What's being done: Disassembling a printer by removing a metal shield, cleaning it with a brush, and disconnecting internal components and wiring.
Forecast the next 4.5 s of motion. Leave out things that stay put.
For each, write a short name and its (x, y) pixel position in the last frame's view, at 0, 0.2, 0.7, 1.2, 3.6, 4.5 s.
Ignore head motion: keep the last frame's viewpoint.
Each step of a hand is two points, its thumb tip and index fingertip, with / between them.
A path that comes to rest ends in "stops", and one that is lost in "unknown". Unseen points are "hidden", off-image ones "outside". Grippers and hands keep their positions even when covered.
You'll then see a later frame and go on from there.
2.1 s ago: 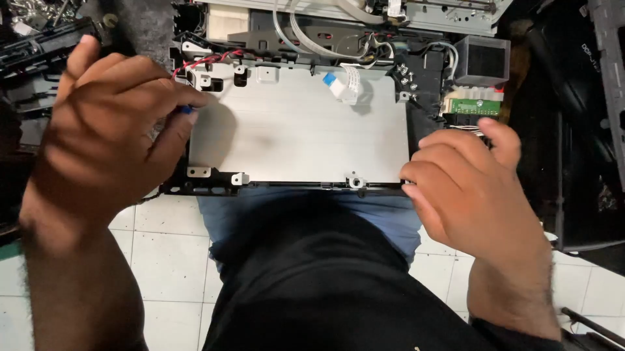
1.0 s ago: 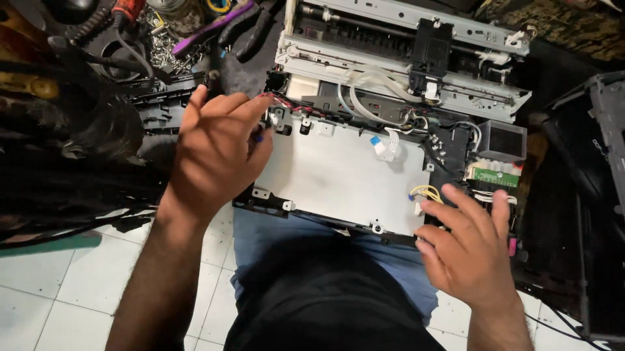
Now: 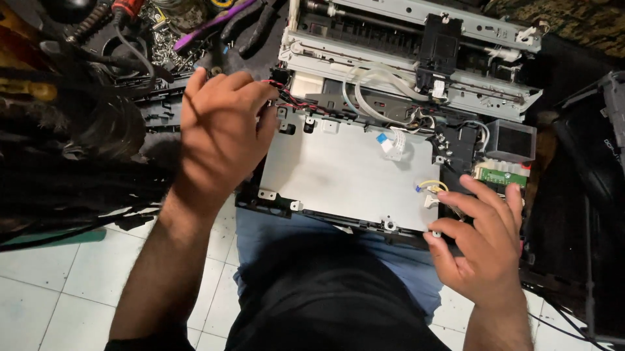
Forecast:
flat metal shield plate: (350, 173) (349, 173) (349, 172) (349, 171) (363, 205) (444, 157)
left hand: (278, 112)/(275, 96) (281, 108)/(271, 86) (276, 103)/(276, 99) (277, 108)/(277, 96) (264, 125)/(277, 137) (303, 128)/(298, 105)
right hand: (431, 228)/(432, 231) (435, 233)/(438, 233) (425, 230)/(429, 236) (430, 230)/(432, 235) (488, 262)/(488, 259) (569, 238)/(584, 236)

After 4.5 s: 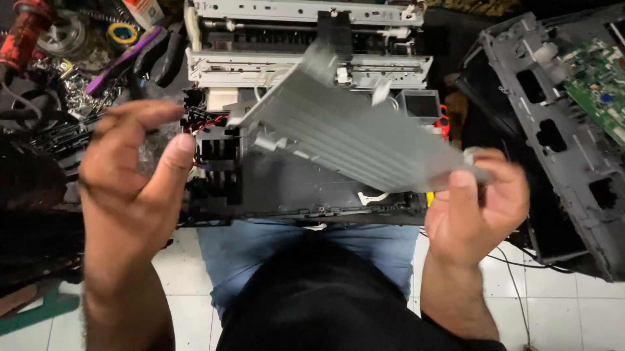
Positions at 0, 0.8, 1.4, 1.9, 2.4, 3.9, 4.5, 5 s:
flat metal shield plate: (347, 135) (549, 99) (274, 191) (205, 141) (142, 140) (237, 112) (253, 129) (159, 83)
wooden-handled brush: (457, 115) (457, 115) (457, 115) (457, 115) (463, 132) (512, 136) (283, 130) (357, 159)
left hand: (188, 136)/(180, 116) (330, 219)/(334, 230) (289, 222)/(274, 164) (216, 170)/(208, 151) (194, 204)/(177, 167) (246, 159)/(252, 150) (276, 170)/(243, 195) (198, 153)/(208, 141)
right hand: (460, 177)/(470, 172) (567, 185)/(594, 158) (368, 270)/(376, 276) (466, 186)/(471, 183) (463, 173)/(468, 145) (496, 219)/(530, 195) (356, 188)/(366, 158) (406, 205)/(410, 177)

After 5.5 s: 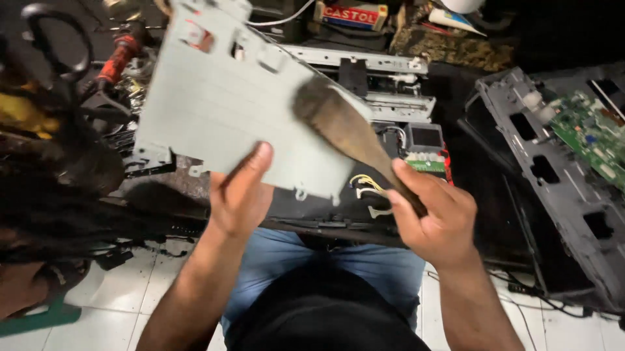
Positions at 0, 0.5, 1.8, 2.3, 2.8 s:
flat metal shield plate: (249, 109) (281, 108) (296, 125) (276, 120) (280, 120)
wooden-handled brush: (352, 135) (328, 149) (265, 144) (240, 195) (283, 163)
left hand: (262, 145)/(255, 148) (198, 141)/(278, 92) (300, 170)/(309, 167) (291, 146)/(284, 143) (275, 182)/(276, 185)
right hand: (393, 188)/(400, 164) (379, 195)/(384, 170) (327, 193)/(321, 168) (323, 226)/(303, 203) (348, 203)/(342, 180)

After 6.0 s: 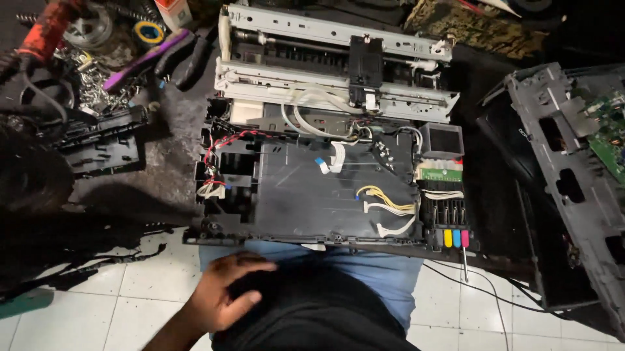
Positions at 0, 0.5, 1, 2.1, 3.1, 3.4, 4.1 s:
wooden-handled brush: hidden hidden (570, 267) (465, 194) (473, 203) stops
left hand: (261, 294)/(274, 266) (241, 301)/(252, 260) (237, 299)/(249, 262) (230, 302)/(245, 267) (227, 287)/(231, 260) (225, 297)/(229, 281) (198, 258)/(153, 229)

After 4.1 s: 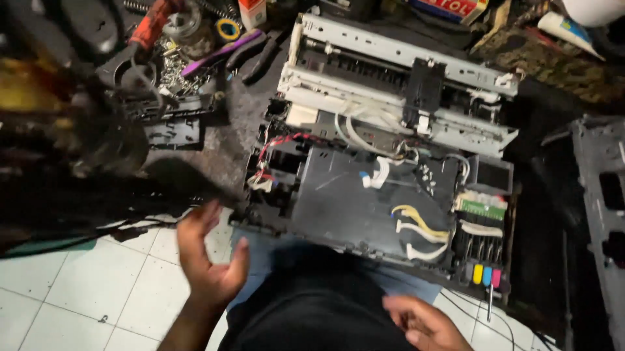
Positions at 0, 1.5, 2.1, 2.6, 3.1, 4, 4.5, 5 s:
open printer chassis: (381, 154) (360, 209) (344, 197) (353, 187) (359, 163) (389, 162) (378, 152) (394, 161)
left hand: (241, 240)/(210, 206) (244, 314)/(240, 311) (267, 339)/(256, 330) outside/(303, 347) outside/(340, 338) unknown
right hand: (409, 330)/(387, 301) (407, 314)/outside (412, 286)/(396, 318) (440, 254)/(448, 278) (455, 218)/(459, 243) (512, 283)/(517, 267) (512, 280)/(511, 264) (527, 281)/(513, 274)

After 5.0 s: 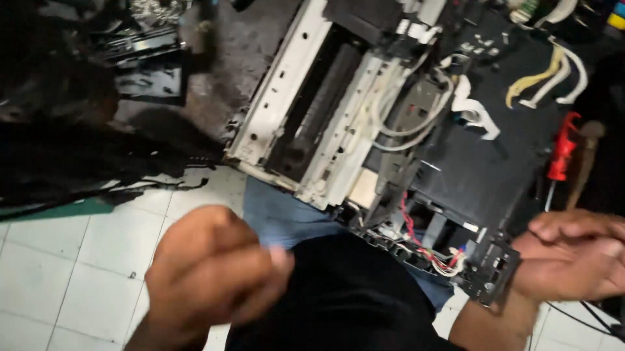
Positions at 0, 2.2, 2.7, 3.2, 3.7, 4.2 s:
open printer chassis: (430, 102) (423, 82) (429, 73) (429, 81) stops
left hand: (287, 269)/(271, 265) (316, 189)/(314, 188) stops

